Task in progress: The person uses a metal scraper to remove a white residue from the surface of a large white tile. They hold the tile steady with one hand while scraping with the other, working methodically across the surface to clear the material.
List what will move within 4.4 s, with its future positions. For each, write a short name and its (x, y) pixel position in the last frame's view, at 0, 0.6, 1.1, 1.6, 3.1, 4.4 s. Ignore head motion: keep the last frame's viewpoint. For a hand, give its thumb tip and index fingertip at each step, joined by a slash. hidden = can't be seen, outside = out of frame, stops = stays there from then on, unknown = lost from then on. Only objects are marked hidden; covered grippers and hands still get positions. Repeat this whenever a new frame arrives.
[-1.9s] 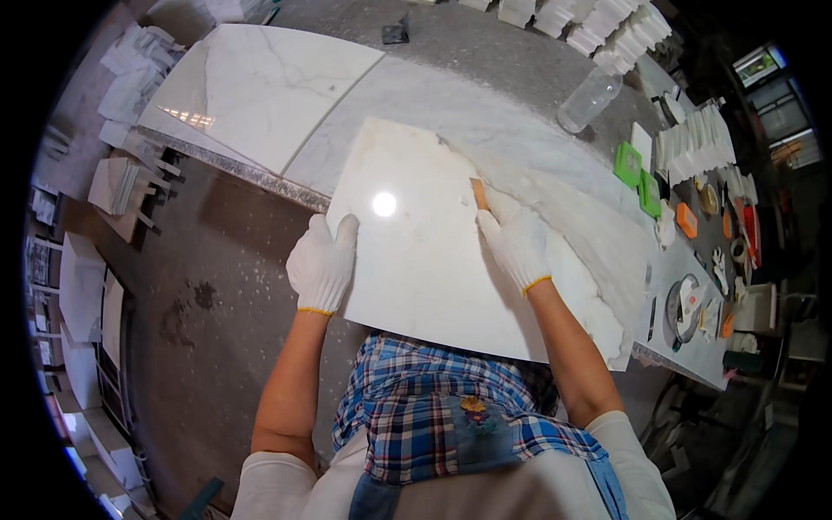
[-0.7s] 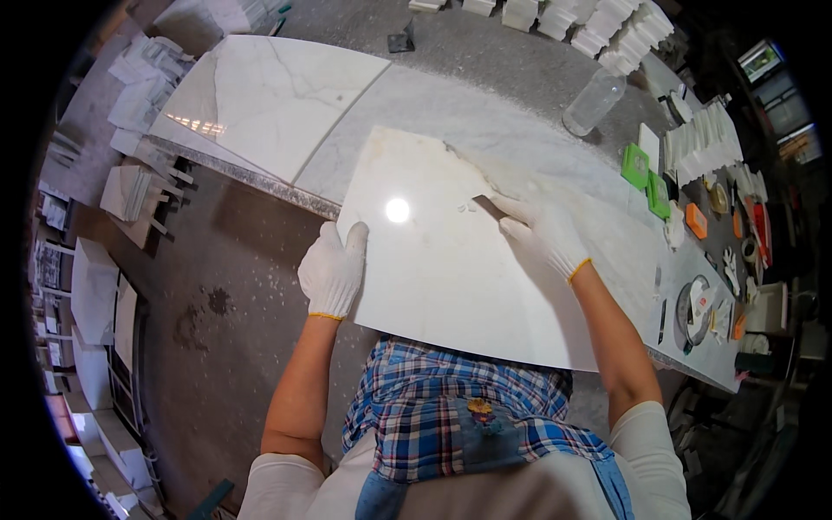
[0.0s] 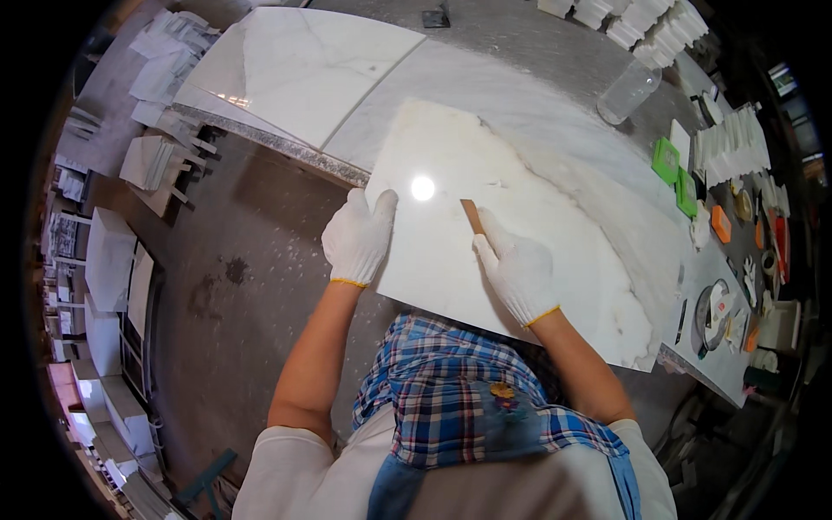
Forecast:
flat metal scraper blade: (473, 217) (468, 229) (461, 207) (469, 230) (502, 209) (626, 174)
right hand: (481, 240)/(484, 210) (475, 253)/(479, 221) (477, 225)/(470, 202) (486, 248)/(479, 219) (493, 244)/(491, 231) (608, 189)/(594, 180)

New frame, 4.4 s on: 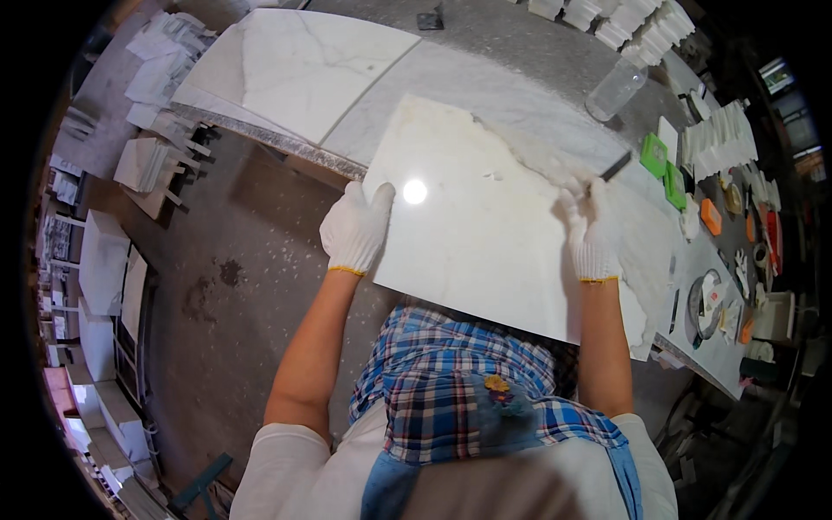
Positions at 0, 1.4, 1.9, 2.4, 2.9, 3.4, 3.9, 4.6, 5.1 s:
flat metal scraper blade: (615, 168) (504, 205) (494, 205) (495, 200) (483, 197) (497, 201) (492, 216) (487, 207) (547, 165)
right hand: (598, 182)/(584, 174) (514, 229)/(516, 203) (504, 232)/(506, 203) (509, 225)/(502, 195) (509, 211)/(495, 195) (513, 221)/(506, 193) (500, 239)/(499, 208) (516, 218)/(497, 202) (544, 199)/(546, 173)

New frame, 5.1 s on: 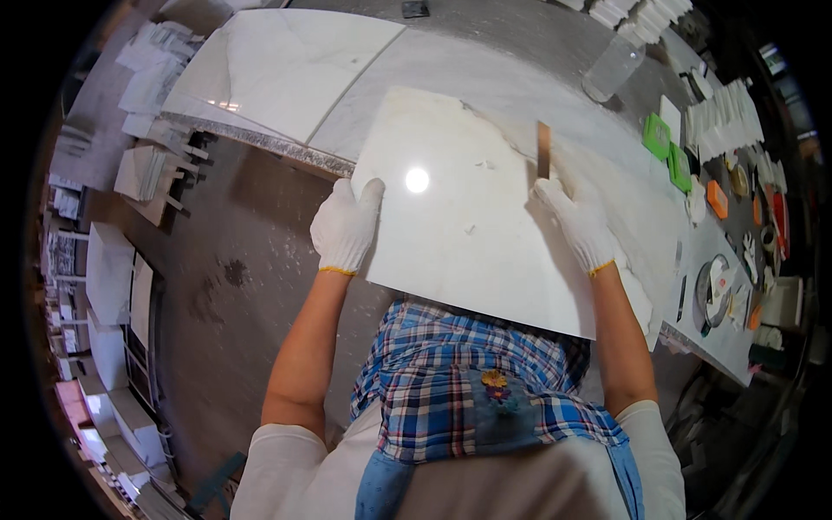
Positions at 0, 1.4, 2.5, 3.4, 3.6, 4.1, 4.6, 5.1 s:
large white marble tile with a grey-brown vein: (512, 209) (523, 222) (524, 209) (524, 205) (527, 204) (522, 203) (526, 198) (523, 193)
flat metal scraper blade: (543, 149) (441, 315) (459, 272) (463, 301) (461, 297) (465, 292) (467, 192) (432, 218)
left hand: (379, 182)/(352, 198) (331, 182)/(329, 193) (359, 194)/(349, 206) (355, 198)/(352, 201) (353, 200)/(352, 203) (354, 201)/(355, 207) (358, 199)/(359, 208) (363, 202)/(363, 207)
right hand: (541, 186)/(543, 158) (465, 330)/(446, 317) (489, 284)/(489, 270) (488, 311)/(487, 298) (487, 310)/(487, 300) (490, 304)/(489, 293) (497, 205)/(497, 193) (464, 233)/(457, 219)

